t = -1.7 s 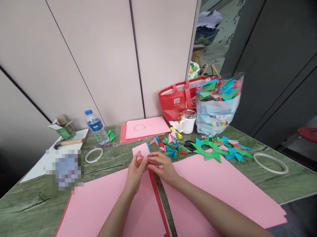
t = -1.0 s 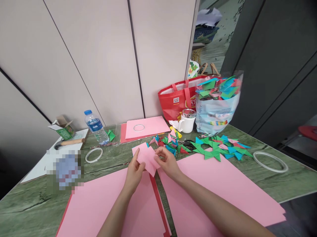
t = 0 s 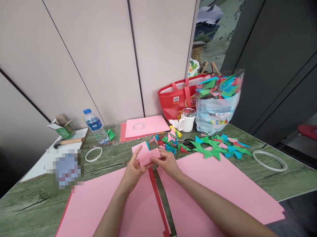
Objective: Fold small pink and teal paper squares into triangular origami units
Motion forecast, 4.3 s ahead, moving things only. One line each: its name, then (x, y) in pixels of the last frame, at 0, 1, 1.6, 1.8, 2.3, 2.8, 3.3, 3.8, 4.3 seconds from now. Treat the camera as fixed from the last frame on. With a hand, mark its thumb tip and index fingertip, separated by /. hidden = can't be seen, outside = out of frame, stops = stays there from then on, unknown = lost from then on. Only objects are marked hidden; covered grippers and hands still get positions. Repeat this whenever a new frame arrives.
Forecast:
small pink paper square: (148, 157) (149, 161) (149, 163) (149, 163) (149, 162) (149, 162) (151, 164) (151, 159) (145, 156)
left hand: (148, 164)/(142, 145) (150, 163)/(149, 159) (151, 163)/(152, 159) (152, 165)/(152, 158) (153, 166)/(150, 155) (152, 165)/(148, 150) (152, 165)/(154, 158) (150, 164)/(150, 156) (145, 161)/(143, 152)
right hand: (151, 158)/(151, 160) (152, 158)/(153, 154) (151, 160)/(151, 159) (151, 160)/(151, 158) (152, 160)/(152, 157) (152, 159)/(152, 157) (153, 156)/(154, 157) (151, 167)/(151, 159) (155, 159)/(154, 153)

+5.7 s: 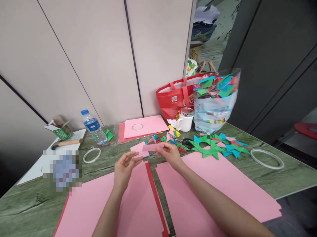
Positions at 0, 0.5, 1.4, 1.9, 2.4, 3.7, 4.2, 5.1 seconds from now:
small pink paper square: (153, 147) (143, 158) (148, 155) (148, 156) (149, 155) (149, 158) stops
left hand: (138, 157)/(136, 153) (142, 158)/(137, 149) (147, 169)/(153, 162) (145, 161)/(144, 163) (147, 161)/(131, 146) (148, 162)/(145, 161) (149, 163)/(146, 162) (145, 160)/(141, 156)
right hand: (157, 148)/(155, 148) (147, 167)/(145, 155) (154, 154)/(153, 153) (150, 160)/(149, 155) (148, 165)/(148, 154) (148, 165)/(148, 160) (149, 167)/(147, 158) (150, 159)/(151, 153)

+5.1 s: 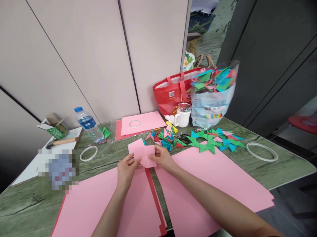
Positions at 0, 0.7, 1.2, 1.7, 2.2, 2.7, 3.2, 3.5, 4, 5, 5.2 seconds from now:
small pink paper square: (146, 157) (142, 153) (144, 152) (145, 150) (146, 150) (146, 149) (146, 148) (145, 149) (144, 150) (144, 152) (144, 153)
left hand: (142, 157)/(138, 153) (138, 156)/(136, 151) (142, 158)/(140, 149) (146, 161)/(141, 149) (147, 160)/(143, 152) (147, 160)/(145, 154) (147, 160)/(144, 153) (147, 160)/(144, 154) (145, 161)/(142, 154) (139, 156)/(134, 146) (140, 157)/(138, 148)
right hand: (147, 156)/(147, 150) (149, 157)/(144, 157) (145, 163)/(146, 159) (146, 156)/(149, 153) (146, 156)/(149, 155) (146, 156)/(147, 156) (146, 158)/(147, 156) (148, 158)/(149, 152) (154, 152)/(153, 142) (150, 154)/(147, 151) (148, 155)/(146, 153)

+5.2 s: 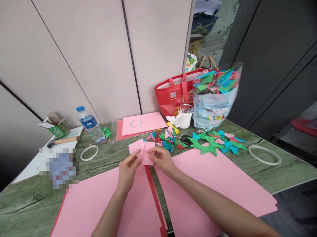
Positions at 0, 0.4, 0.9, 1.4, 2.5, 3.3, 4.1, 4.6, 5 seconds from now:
small pink paper square: (145, 153) (143, 154) (145, 155) (145, 153) (146, 153) (147, 153) (145, 154) (147, 158) (148, 163)
left hand: (141, 158)/(139, 149) (139, 157)/(137, 147) (143, 160)/(140, 147) (145, 161)/(140, 146) (146, 161)/(141, 149) (146, 161)/(143, 150) (145, 161)/(143, 150) (146, 160)/(142, 150) (146, 162)/(142, 162)
right hand: (150, 156)/(147, 153) (150, 160)/(145, 157) (147, 167)/(147, 164) (147, 159)/(150, 157) (147, 157)/(151, 157) (147, 158)/(150, 157) (152, 154)/(151, 152) (148, 161)/(146, 153) (148, 166)/(144, 158)

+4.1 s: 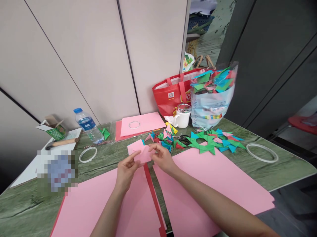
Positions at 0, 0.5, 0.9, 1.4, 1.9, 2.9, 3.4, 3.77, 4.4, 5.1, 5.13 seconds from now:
small pink paper square: (144, 155) (145, 159) (146, 164) (147, 165) (147, 164) (148, 166) (148, 163) (148, 163) (151, 164) (154, 170) (154, 170)
left hand: (143, 161)/(141, 151) (144, 161)/(141, 151) (145, 163)/(140, 163) (146, 165)/(142, 164) (147, 165)/(143, 163) (148, 167)/(143, 165) (147, 165)/(143, 165) (148, 166)/(144, 166) (147, 163)/(148, 164) (149, 166)/(149, 170) (149, 165)/(148, 169)
right hand: (150, 155)/(149, 153) (146, 162)/(144, 154) (147, 166)/(143, 159) (149, 167)/(143, 161) (148, 167)/(143, 161) (150, 168)/(143, 163) (151, 165)/(143, 160) (151, 165)/(143, 159) (147, 161)/(146, 159) (147, 156)/(145, 153) (147, 155)/(145, 152)

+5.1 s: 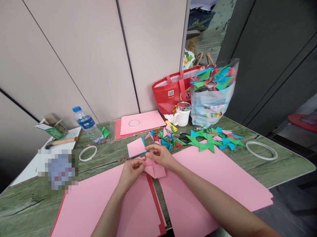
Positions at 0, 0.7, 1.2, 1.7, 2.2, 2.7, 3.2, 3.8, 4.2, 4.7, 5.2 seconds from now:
small pink paper square: (154, 168) (144, 158) (141, 156) (142, 157) (142, 157) (141, 158) (142, 155) stops
left hand: (149, 163)/(148, 167) (141, 157)/(139, 153) (138, 156)/(137, 150) (139, 157)/(140, 152) (142, 159)/(141, 152) (143, 161)/(140, 153) (142, 159)/(143, 153) (146, 161)/(142, 150) (146, 161)/(142, 150) (146, 161)/(141, 149) (147, 161)/(145, 152)
right hand: (147, 153)/(144, 150) (148, 155)/(145, 153) (146, 156)/(143, 155) (148, 154)/(143, 153) (147, 165)/(144, 159) (146, 168)/(143, 163) (145, 159)/(148, 159) (145, 157)/(147, 156) stops

